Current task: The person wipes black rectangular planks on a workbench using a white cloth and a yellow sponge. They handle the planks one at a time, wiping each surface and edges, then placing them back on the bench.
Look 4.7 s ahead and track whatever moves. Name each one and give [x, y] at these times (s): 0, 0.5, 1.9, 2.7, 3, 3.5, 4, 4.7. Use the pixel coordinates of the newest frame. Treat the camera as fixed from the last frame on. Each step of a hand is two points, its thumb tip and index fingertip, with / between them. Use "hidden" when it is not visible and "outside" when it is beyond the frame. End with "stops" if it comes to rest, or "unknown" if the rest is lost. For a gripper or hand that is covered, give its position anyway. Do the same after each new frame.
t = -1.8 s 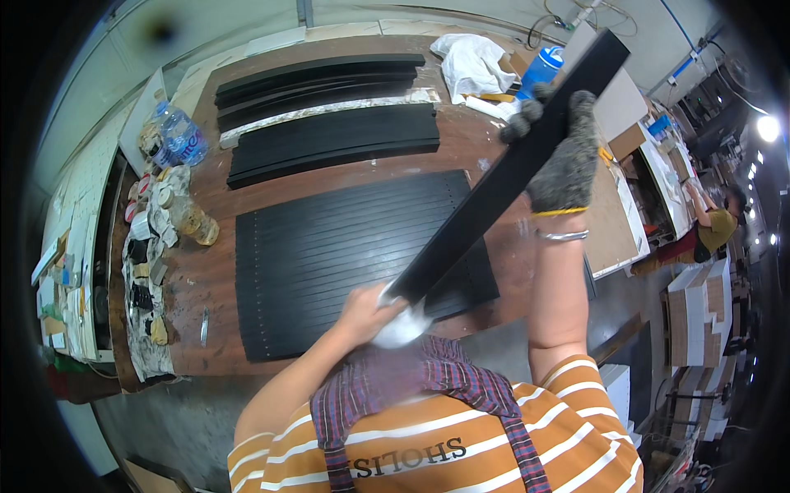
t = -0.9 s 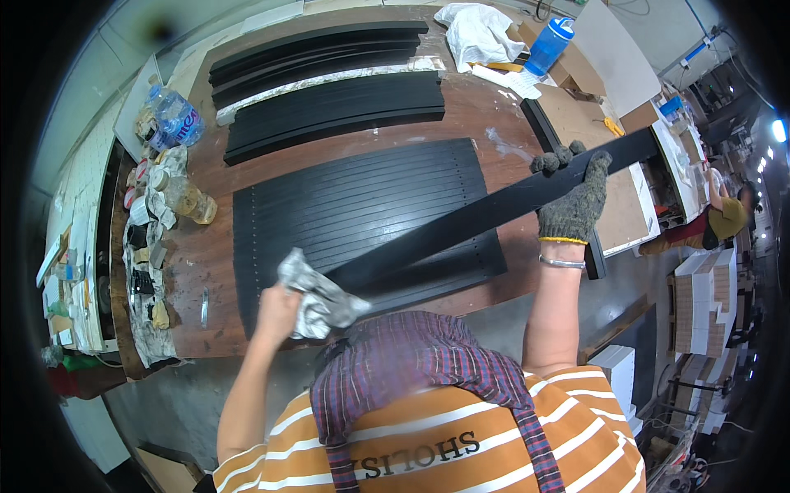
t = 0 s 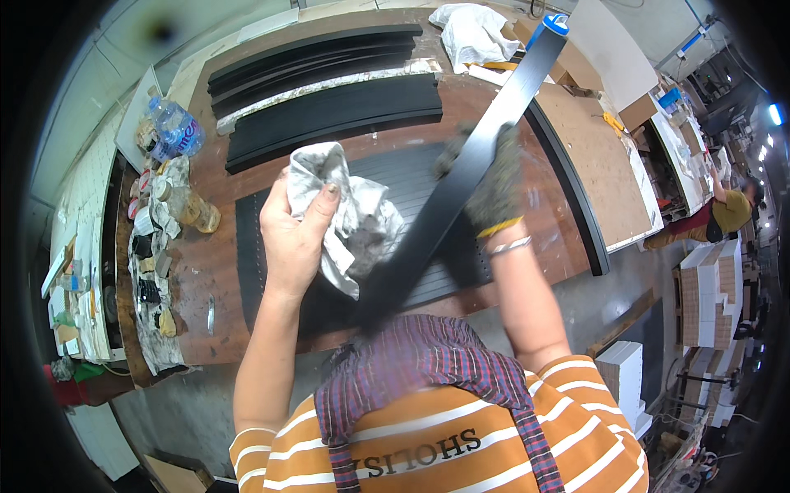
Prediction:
black plank: [459, 187] [417, 242] [375, 261] [395, 275] [381, 262] [384, 274] [367, 258] [310, 209]
stained white cloth: [346, 212] [305, 140] [332, 268] [358, 238] [268, 224] [236, 238] [324, 270] [296, 267]
left hand: [329, 190]/[321, 172] [295, 159]/[295, 122] [333, 244]/[331, 227] [386, 278]/[385, 242] [267, 232]/[271, 216] [241, 231]/[238, 223] [317, 243]/[322, 243] [282, 261]/[281, 255]
right hand: [512, 123]/[463, 128] [432, 214]/[399, 252] [413, 315]/[398, 306] [408, 301]/[419, 277] [428, 304]/[436, 267] [415, 314]/[410, 296] [419, 295]/[417, 295] [378, 229]/[384, 245]

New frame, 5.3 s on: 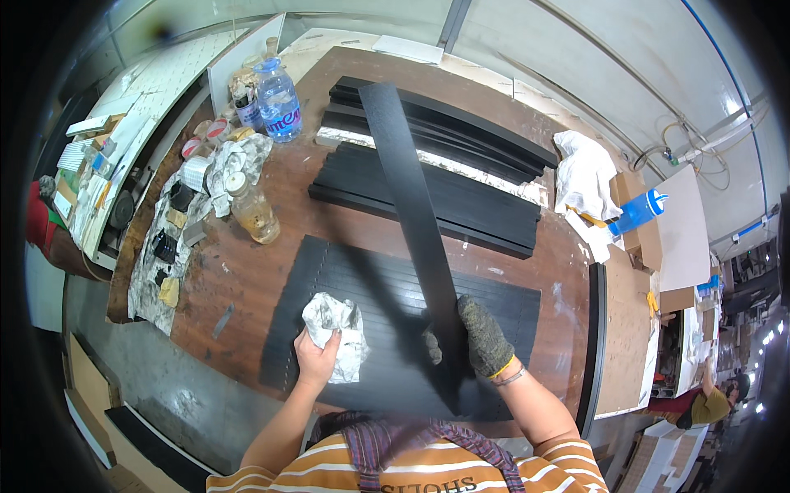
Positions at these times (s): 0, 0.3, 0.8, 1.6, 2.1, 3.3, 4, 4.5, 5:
black plank: [422, 234] [385, 280] [367, 315] [380, 337] [413, 342] [562, 334] [430, 306] [479, 112] [454, 111]
stained white cloth: [337, 333] [337, 319] [354, 347] [356, 365] [356, 277] [463, 384] [388, 326] [383, 332] [386, 335]
left hand: [336, 331]/[332, 322] [334, 313]/[332, 303] [361, 314]/[360, 307] [362, 339]/[362, 324] [391, 326]/[402, 303] [431, 396]/[458, 389] [386, 313]/[392, 309] [378, 332]/[374, 317] [383, 349]/[377, 324]
right hand: [450, 309]/[428, 319] [441, 337]/[435, 344] [427, 369]/[423, 383] [433, 398]/[431, 393] [442, 378]/[431, 377] [615, 303]/[578, 295] [472, 346]/[481, 314] [504, 146]/[508, 118] [474, 131]/[472, 108]

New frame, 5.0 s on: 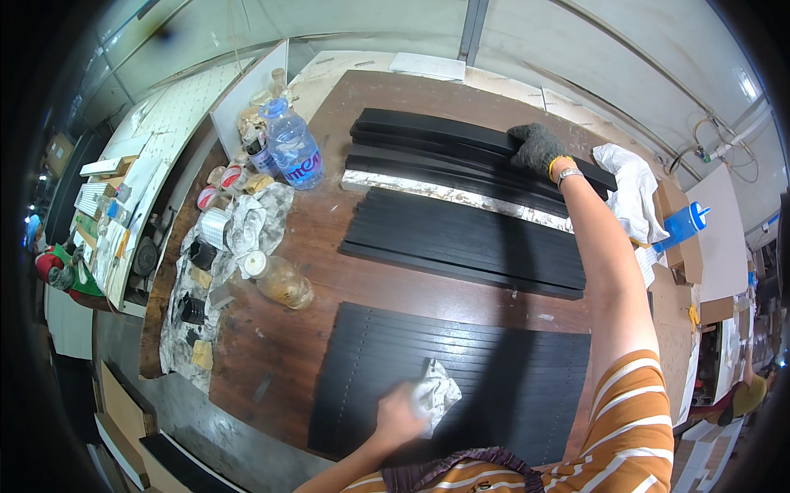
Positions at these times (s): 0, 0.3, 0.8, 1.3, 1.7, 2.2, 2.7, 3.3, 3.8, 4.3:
black plank: [467, 324] [467, 324] [467, 324] [456, 318] [473, 313] [498, 410] [485, 416] [550, 405] [606, 447] [599, 472]
stained white cloth: [434, 394] [435, 394] [434, 394] [432, 391] [428, 389] [460, 352] [482, 388] [515, 413] [433, 458] [523, 450]
left hand: [432, 408]/[425, 385] [432, 407]/[426, 385] [430, 404]/[427, 385] [426, 396]/[422, 383] [419, 383]/[416, 371] [448, 354]/[448, 335] [468, 419]/[487, 408] [531, 411]/[537, 390] [439, 463]/[446, 449] [509, 476]/[525, 451]
right hand: [515, 162]/[510, 134] [514, 163]/[508, 137] [511, 191]/[514, 179] [516, 321]/[516, 313] [514, 320]/[521, 299] [521, 443]/[537, 415] [506, 471]/[528, 447] [535, 431]/[555, 405] [704, 356]/[686, 354] [691, 404]/[673, 396]

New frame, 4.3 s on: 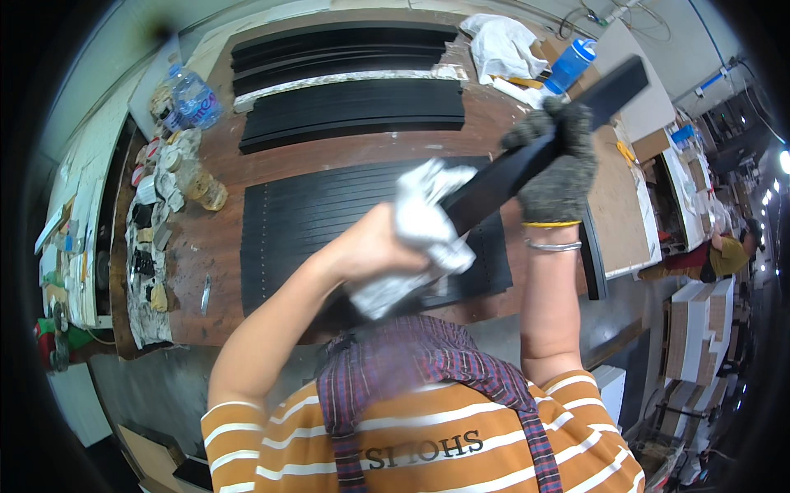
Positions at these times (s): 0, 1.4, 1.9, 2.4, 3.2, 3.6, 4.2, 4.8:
black plank: [488, 191] [428, 192] [356, 250] [355, 145] [358, 137] stops
black plank: [364, 169] [364, 169] [364, 169] [364, 169] [362, 176] [372, 176] [416, 212] [411, 144]
stained white cloth: [422, 234] [435, 226] [218, 196] [290, 253] [289, 257] [288, 198] [323, 144] [402, 195]
left hand: [420, 269]/[430, 241] [413, 254]/[425, 215] [221, 200]/[216, 192] [285, 263]/[274, 251] [285, 268]/[273, 254] [304, 229]/[270, 190] [313, 198]/[323, 165] [390, 191]/[384, 160]
right hand: [583, 115]/[550, 112] [439, 226]/[421, 206] [420, 293]/[419, 284] [370, 152]/[373, 140] [394, 165]/[400, 163] [402, 187]/[413, 166] [471, 285]/[483, 254] [432, 261]/[461, 220]

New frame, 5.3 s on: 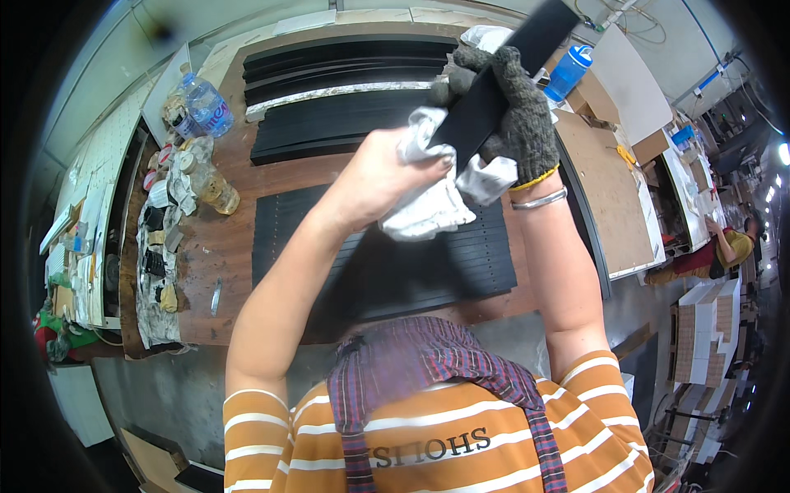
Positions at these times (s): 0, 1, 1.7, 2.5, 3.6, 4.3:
black plank: [467, 129] [498, 218] [495, 192] [406, 156] [267, 250] [284, 262]
stained white cloth: [434, 187] [357, 309] [316, 247] [347, 222] stops
small metal blade: [216, 297] [216, 297] [216, 297] [216, 297] [216, 297] [235, 268]
left hand: [442, 173]/[439, 167] [369, 304]/[363, 303] [332, 255]/[306, 234] [383, 274]/[387, 279] [242, 283]/[241, 275] [239, 284]/[232, 275]
right hand: [509, 63]/[471, 64] [602, 131]/[570, 123] [582, 127]/[549, 125] [421, 168]/[380, 191] [382, 326]/[381, 313] [392, 287]/[388, 286]

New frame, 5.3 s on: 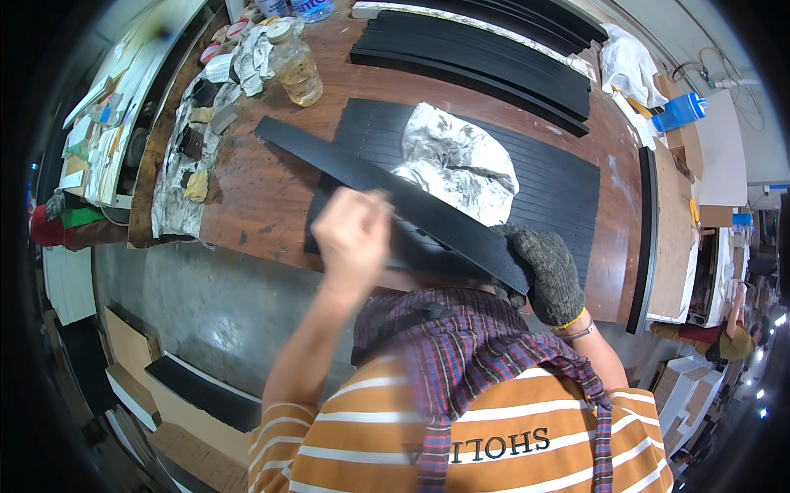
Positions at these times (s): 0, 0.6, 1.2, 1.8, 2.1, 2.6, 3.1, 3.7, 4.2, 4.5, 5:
black plank: [401, 197] [397, 189] [378, 171] [388, 167] [391, 167] [405, 162] [419, 168] [421, 144] [427, 161] [433, 167] [414, 175]
stained white cloth: [459, 166] [459, 166] [459, 166] [459, 166] [459, 166] [459, 166] [459, 166] [455, 174] [553, 177] [379, 119] [474, 179]
yellow sponge: [196, 185] [196, 185] [199, 183] [333, 173] [335, 155] [446, 184] [276, 158] [205, 186] stops
small metal blade: [383, 197] [446, 246] [263, 212] stops
left hand: [403, 203]/[401, 201] [433, 256]/[434, 252] [207, 187]/[192, 180] [337, 197]/[318, 166] [355, 190]/[336, 163] [438, 230]/[432, 186] [280, 187]/[259, 163] [468, 214]/[464, 186] [510, 235]/[532, 207] [352, 133]/[349, 121] [444, 215]/[460, 193]
right hand: [499, 276]/[502, 237] [502, 267]/[503, 229] [520, 237]/[508, 222] [530, 216]/[513, 210] [528, 222]/[515, 206] [525, 227]/[525, 189] [535, 209]/[523, 192] [563, 158]/[533, 156] [546, 184]/[536, 163] [525, 234]/[536, 191] [519, 254]/[525, 215]

